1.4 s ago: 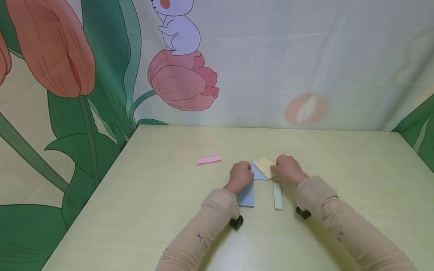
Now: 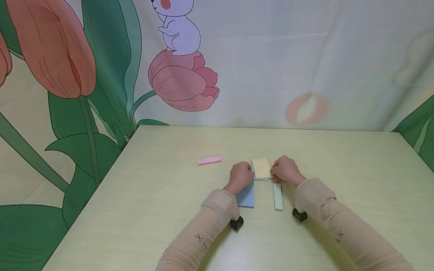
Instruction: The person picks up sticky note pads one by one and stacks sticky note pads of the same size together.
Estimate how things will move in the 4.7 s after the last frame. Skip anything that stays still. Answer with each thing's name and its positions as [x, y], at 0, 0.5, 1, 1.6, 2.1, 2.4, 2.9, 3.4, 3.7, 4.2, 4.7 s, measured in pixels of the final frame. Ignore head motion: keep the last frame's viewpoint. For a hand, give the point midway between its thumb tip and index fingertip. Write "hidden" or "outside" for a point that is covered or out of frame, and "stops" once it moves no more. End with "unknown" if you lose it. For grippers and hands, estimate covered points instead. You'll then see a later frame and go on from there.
right hand: [262, 169] [260, 170] [261, 163] [261, 157] [261, 156] [261, 156] [262, 161] [260, 163] [260, 163] [262, 157] [257, 153]

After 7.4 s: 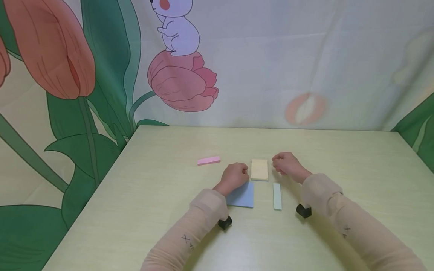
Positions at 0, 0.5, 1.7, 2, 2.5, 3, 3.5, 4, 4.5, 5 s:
left hand: [236, 172] [230, 167] [218, 187] [219, 192] [218, 193] [219, 193] [218, 191] [216, 188] [218, 180] [213, 167]
right hand: [262, 158] [260, 160] [246, 181] [247, 183] [246, 185] [247, 186] [251, 180] [250, 177] [245, 174] [238, 171]

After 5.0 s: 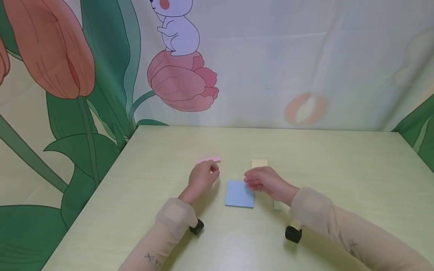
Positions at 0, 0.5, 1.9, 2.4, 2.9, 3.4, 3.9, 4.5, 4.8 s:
left hand: [213, 167] [204, 158] [201, 170] [203, 173] [204, 174] [201, 165] [201, 172] stops
right hand: [238, 171] [235, 166] [236, 165] [238, 166] [241, 168] [246, 170] [260, 171] [267, 176] [267, 178]

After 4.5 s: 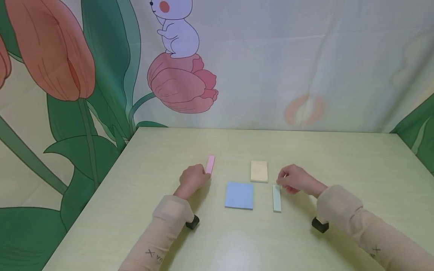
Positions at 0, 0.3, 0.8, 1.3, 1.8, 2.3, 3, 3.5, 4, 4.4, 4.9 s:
narrow pink sticky note pad: [210, 166] [210, 166] [210, 165] [210, 165] [210, 165] [210, 165] [210, 166] [207, 165] [211, 165] [215, 167] [223, 172]
left hand: [203, 172] [204, 172] [203, 171] [203, 171] [204, 173] [205, 173] [202, 173] [201, 172] [203, 173] [207, 175] [214, 180]

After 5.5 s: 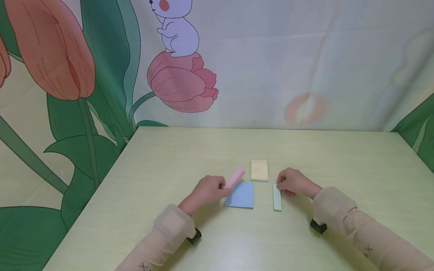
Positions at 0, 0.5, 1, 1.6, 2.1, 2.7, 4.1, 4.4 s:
narrow pink sticky note pad: [234, 180] [240, 184] [246, 188] [257, 191] [267, 194] [268, 198] [276, 195] [276, 195]
left hand: [219, 185] [223, 189] [230, 192] [240, 197] [250, 199] [252, 203] [260, 201] [261, 201]

